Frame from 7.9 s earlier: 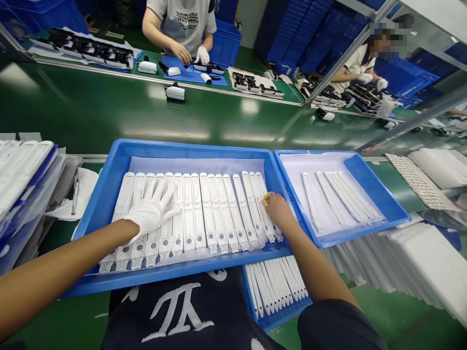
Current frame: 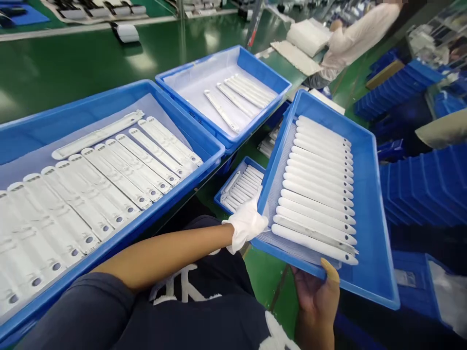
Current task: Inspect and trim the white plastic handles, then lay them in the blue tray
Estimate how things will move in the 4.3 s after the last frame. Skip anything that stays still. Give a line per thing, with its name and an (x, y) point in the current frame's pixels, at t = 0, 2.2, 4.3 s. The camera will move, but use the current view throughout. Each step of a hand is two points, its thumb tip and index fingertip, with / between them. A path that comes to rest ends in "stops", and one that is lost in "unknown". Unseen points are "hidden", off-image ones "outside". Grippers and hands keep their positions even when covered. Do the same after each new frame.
blue plastic tray: (325, 193) (91, 169) (56, 168)
left hand: (263, 219)/(266, 188) outside outside
right hand: (319, 256)/(318, 244) (165, 178)/(168, 187) (167, 185)/(161, 185)

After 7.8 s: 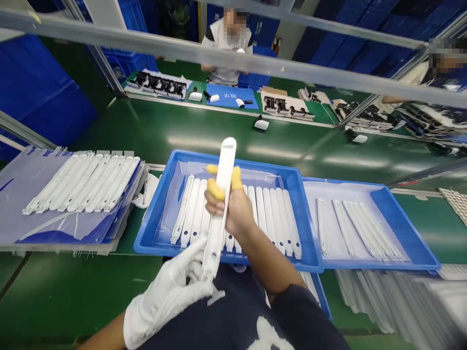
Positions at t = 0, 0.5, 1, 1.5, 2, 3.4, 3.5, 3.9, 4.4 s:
white plastic handle: (220, 206) (215, 196) (213, 197) (220, 206) (184, 190) (171, 207) stops
white plastic handle: (182, 208) (182, 208) (182, 208) (182, 208) (182, 208) (190, 207) (199, 203) (211, 215) (215, 191)
left hand: (212, 284)/(209, 237) (216, 267)/(219, 236) (202, 255)/(223, 265) (214, 244)/(216, 243) (184, 224)/(181, 206) (189, 223)/(186, 225) (194, 226)/(193, 229) (212, 262)/(215, 254) (214, 266)/(208, 225)
right hand: (236, 156)/(207, 171) (218, 141)/(213, 146) (222, 150)/(217, 139) (243, 174)/(216, 184) (199, 188)/(190, 184) (186, 194)/(194, 183) (191, 185)/(192, 181) (201, 205)/(186, 214) (230, 149)/(199, 158)

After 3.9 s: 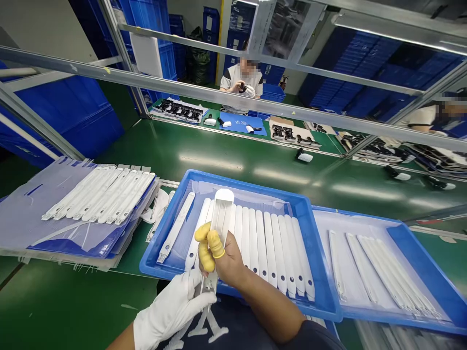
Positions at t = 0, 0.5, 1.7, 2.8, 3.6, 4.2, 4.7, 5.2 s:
white plastic handle: (217, 238) (224, 220) (213, 235) (185, 214) (185, 232) stops
white plastic handle: (198, 231) (198, 231) (198, 231) (208, 216) (214, 241) (221, 268) (214, 257) (221, 220)
left hand: (211, 291)/(215, 282) (216, 297)/(211, 248) (209, 246)/(213, 243) (199, 229)/(196, 222) (217, 299)/(221, 299) (222, 325)/(213, 329) (213, 339)/(224, 320) (216, 291)/(222, 295)
right hand: (211, 229)/(193, 235) (240, 176)/(212, 181) (231, 224)/(214, 222) (209, 214)/(203, 220) (228, 227)/(183, 228) (260, 194)/(210, 223) (241, 196)/(184, 206) (225, 176)/(213, 175)

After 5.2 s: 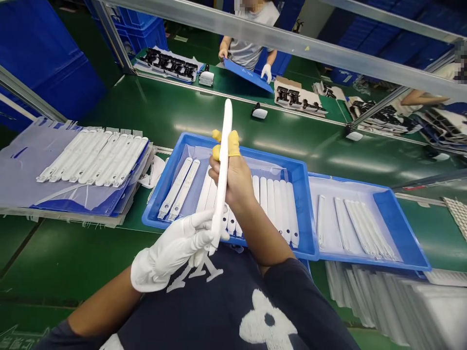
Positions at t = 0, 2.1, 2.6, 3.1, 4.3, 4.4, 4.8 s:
white plastic handle: (223, 173) (194, 181) stops
white plastic handle: (204, 193) (214, 181) (221, 192) (226, 170) (212, 181) (214, 176) (204, 183)
left hand: (219, 228)/(223, 235) (214, 218)/(210, 231) (221, 241)/(223, 237) (224, 238)/(225, 228) (212, 205)/(216, 196) (211, 205)/(214, 193) (201, 205)/(206, 196)
right hand: (228, 125)/(214, 127) (217, 182)/(202, 179) (233, 182)/(198, 183) (226, 140)/(217, 136) (204, 171)/(205, 161) (205, 166)/(204, 156) (217, 195)/(209, 198)

